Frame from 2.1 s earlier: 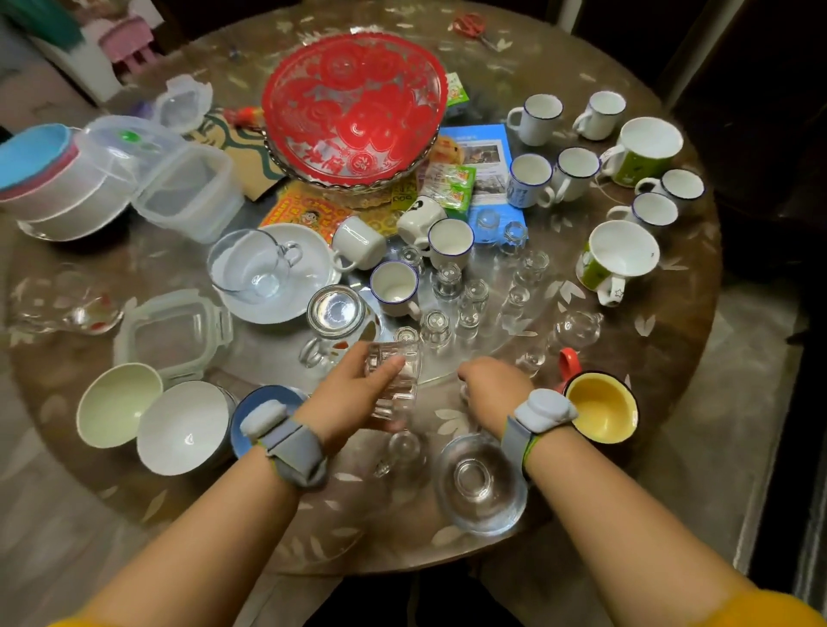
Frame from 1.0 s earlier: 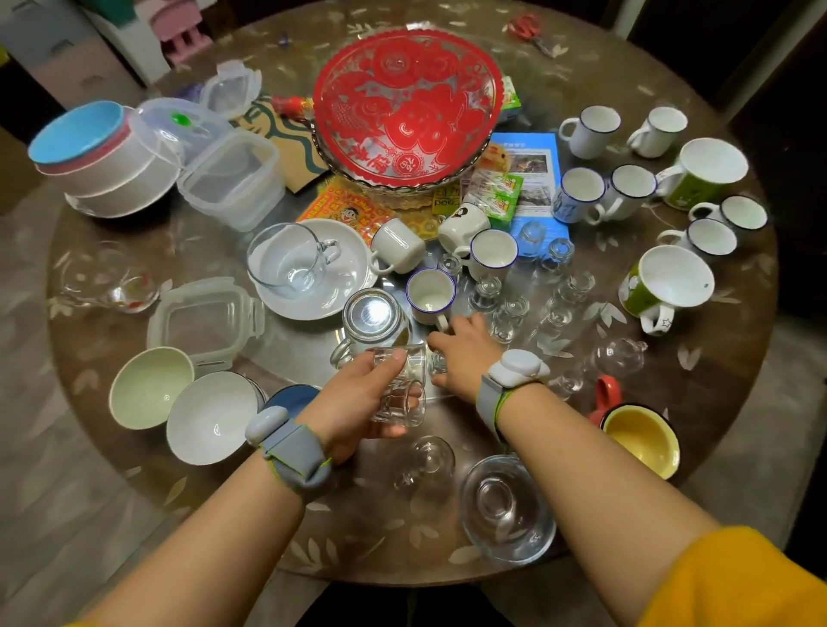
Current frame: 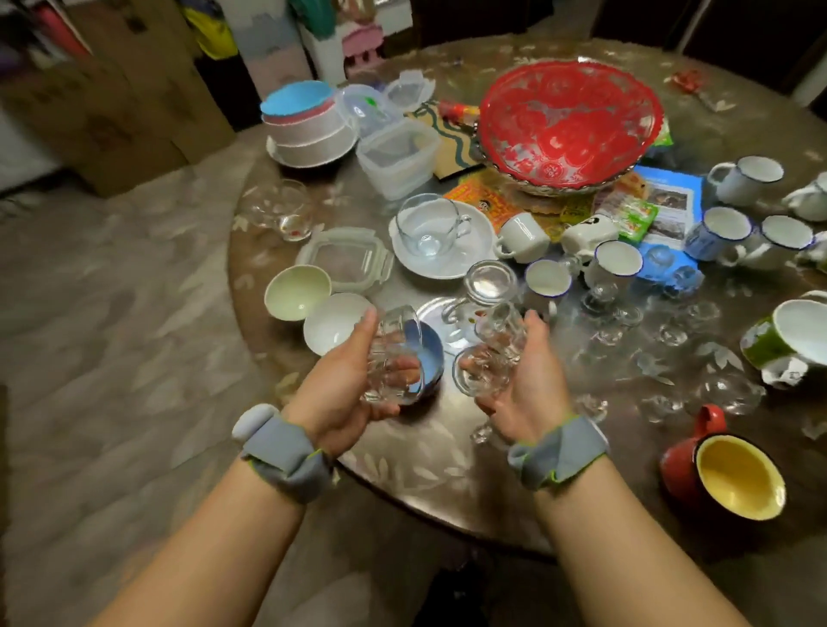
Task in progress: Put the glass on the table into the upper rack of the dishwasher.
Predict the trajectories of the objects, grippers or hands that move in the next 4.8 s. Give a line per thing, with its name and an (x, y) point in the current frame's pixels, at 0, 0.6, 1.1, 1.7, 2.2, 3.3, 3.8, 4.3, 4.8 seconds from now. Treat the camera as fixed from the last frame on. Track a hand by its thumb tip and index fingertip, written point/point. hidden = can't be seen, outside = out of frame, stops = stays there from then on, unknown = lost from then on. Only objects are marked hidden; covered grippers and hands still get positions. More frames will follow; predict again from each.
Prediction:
bunch of clear shot glasses: (394, 356) outside hidden hidden hidden hidden hidden hidden hidden
bunch of clear shot glasses: (491, 352) outside hidden hidden hidden hidden hidden hidden hidden
left hand: (378, 309)/(410, 342) outside unknown
right hand: (524, 307)/(483, 323) outside unknown

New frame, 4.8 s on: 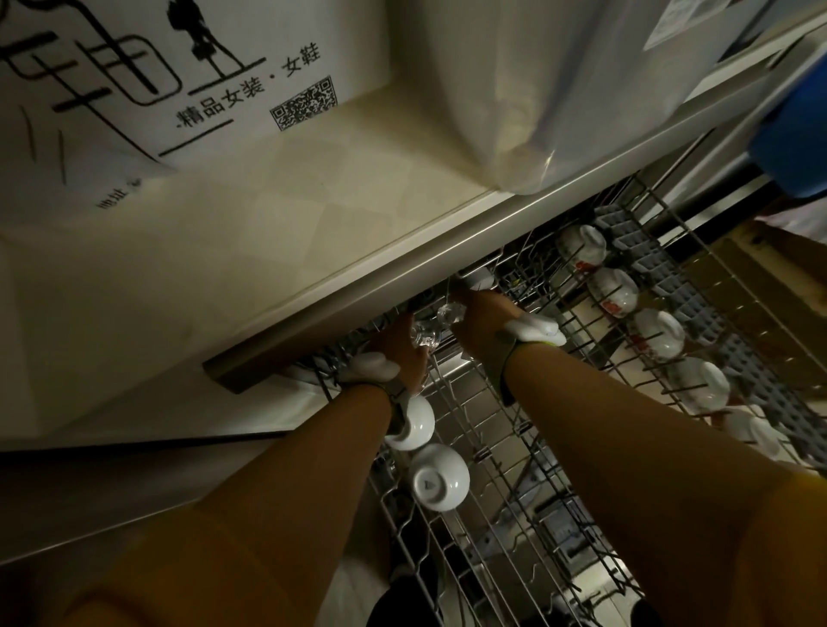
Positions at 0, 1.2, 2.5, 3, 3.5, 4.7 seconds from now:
bunch of clear shot glasses: (421, 332) (418, 339) (430, 334) (430, 337) (528, 399) hidden
bunch of clear shot glasses: (448, 315) (456, 314) (456, 323) (459, 323) (560, 366) hidden
left hand: (425, 343)/(409, 316) (435, 363)/(408, 342) (442, 358)/(409, 319) (439, 365)/(406, 323) (653, 467)/(631, 468) unknown
right hand: (461, 320)/(459, 299) (478, 318)/(473, 288) (480, 342)/(473, 301) (478, 346)/(478, 300) (678, 491)/(662, 450) unknown

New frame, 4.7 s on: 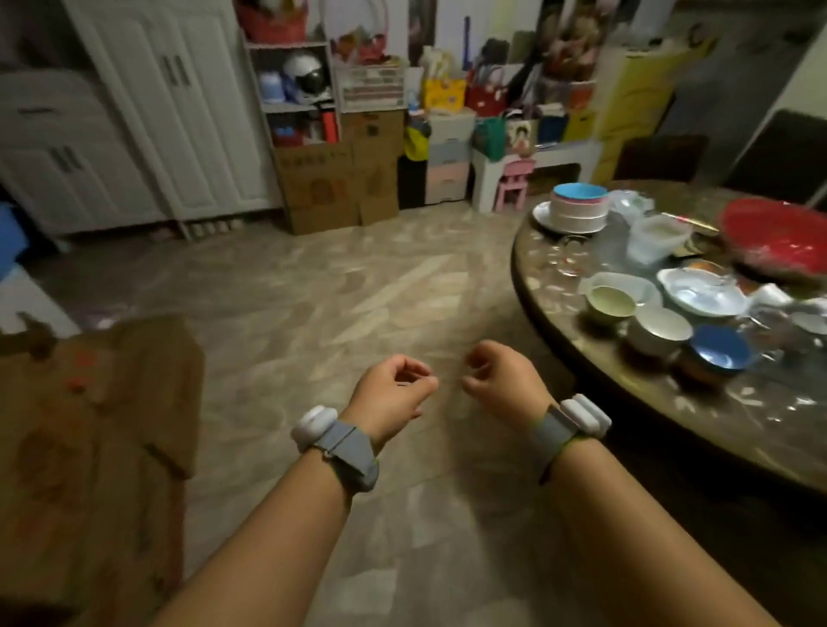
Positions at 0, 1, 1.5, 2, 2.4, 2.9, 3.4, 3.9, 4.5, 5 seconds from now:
bunch of clear shot glasses: hidden hidden hidden outside outside outside outside outside outside (532, 414)
bunch of clear shot glasses: hidden hidden outside outside outside outside outside outside outside (567, 385)
left hand: (434, 377)/(432, 374) outside outside outside outside outside outside outside (807, 250)/outside (483, 411)/(546, 396)
right hand: (459, 378)/(465, 363) outside outside outside outside outside outside outside outside (561, 356)/(557, 366)

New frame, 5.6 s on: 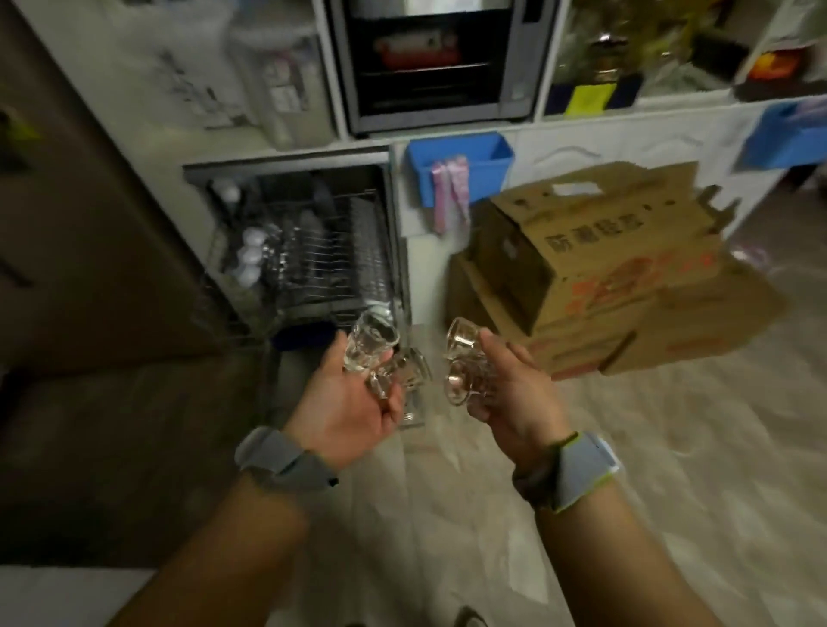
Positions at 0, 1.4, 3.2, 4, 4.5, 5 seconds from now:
bunch of clear shot glasses: (385, 356) (231, 202) (257, 225) (266, 233) (264, 234) (252, 227)
bunch of clear shot glasses: (465, 362) (278, 194) (279, 223) (279, 223) (281, 231) (282, 232)
left hand: (350, 329)/(394, 356) (239, 197)/(233, 209) (262, 230)/(257, 225) (273, 235)/(266, 234) (268, 233)/(265, 232) (250, 230)/(257, 226)
right hand: (473, 335)/(472, 345) (275, 196)/(288, 196) (279, 230)/(297, 224) (285, 231)/(294, 227) (284, 239)/(292, 236) (283, 242)/(293, 238)

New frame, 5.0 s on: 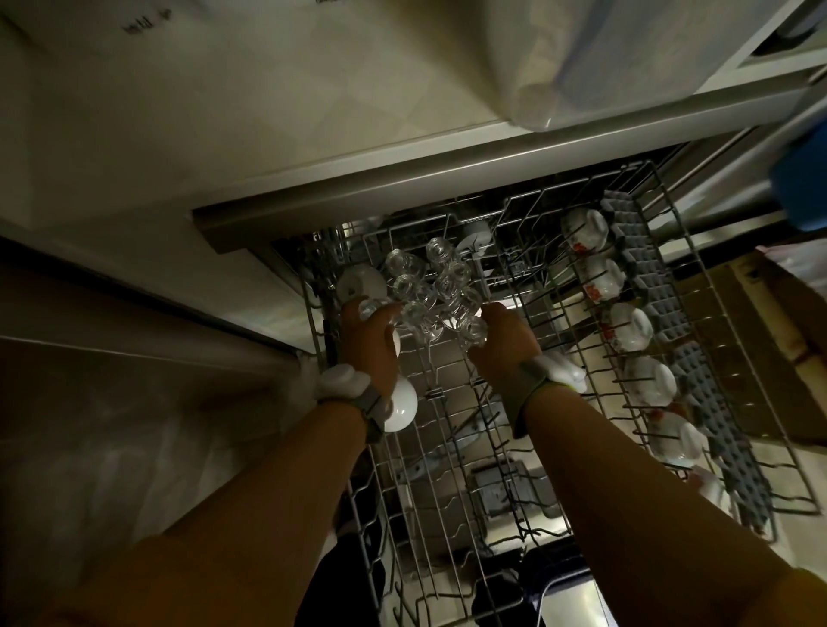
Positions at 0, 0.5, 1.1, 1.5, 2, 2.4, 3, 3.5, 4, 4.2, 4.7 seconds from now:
bunch of clear shot glasses: (390, 313) (417, 320) (428, 329) (439, 333) (419, 338) (415, 335) (428, 345) hidden hidden hidden hidden
bunch of clear shot glasses: (469, 323) (472, 333) (471, 337) (472, 341) hidden hidden hidden hidden hidden hidden hidden
left hand: (389, 324)/(396, 303) (429, 326)/(411, 305) (432, 349)/(430, 325) (440, 337)/(435, 314) (424, 343)/(419, 328) (418, 338)/(411, 316) (431, 360)/(417, 327) (549, 364)/(530, 340) outside outside unknown
right hand: (469, 342)/(476, 316) (476, 361)/(489, 325) (473, 368)/(487, 330) (471, 370)/(479, 333) (423, 350)/(401, 304) (456, 336)/(425, 309) (456, 348)/(429, 309) (567, 397)/(551, 349) outside outside unknown

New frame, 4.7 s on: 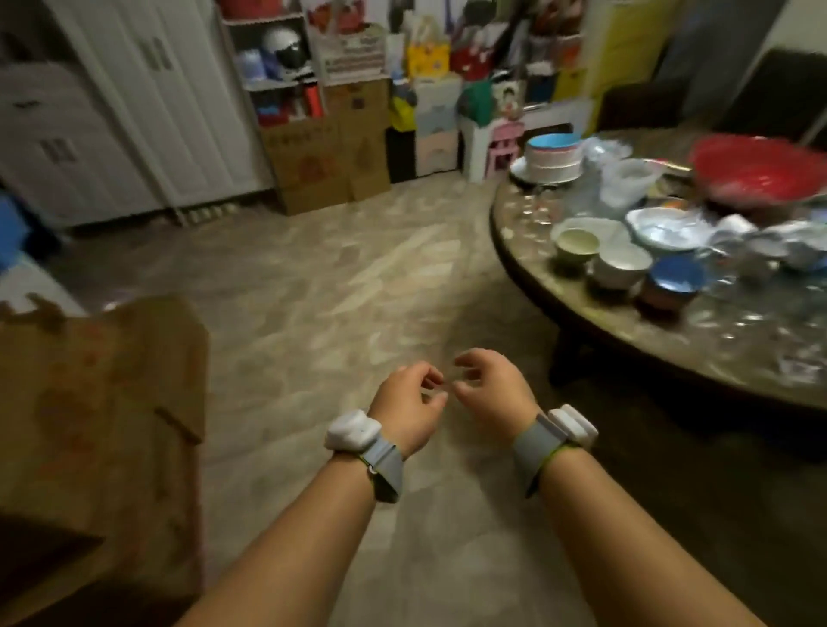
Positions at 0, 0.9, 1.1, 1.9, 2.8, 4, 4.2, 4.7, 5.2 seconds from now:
left hand: (447, 387)/(445, 377) (795, 288)/(795, 282) outside outside outside outside outside outside outside
right hand: (453, 383)/(453, 360) (819, 303)/(821, 291) outside outside outside outside outside outside outside

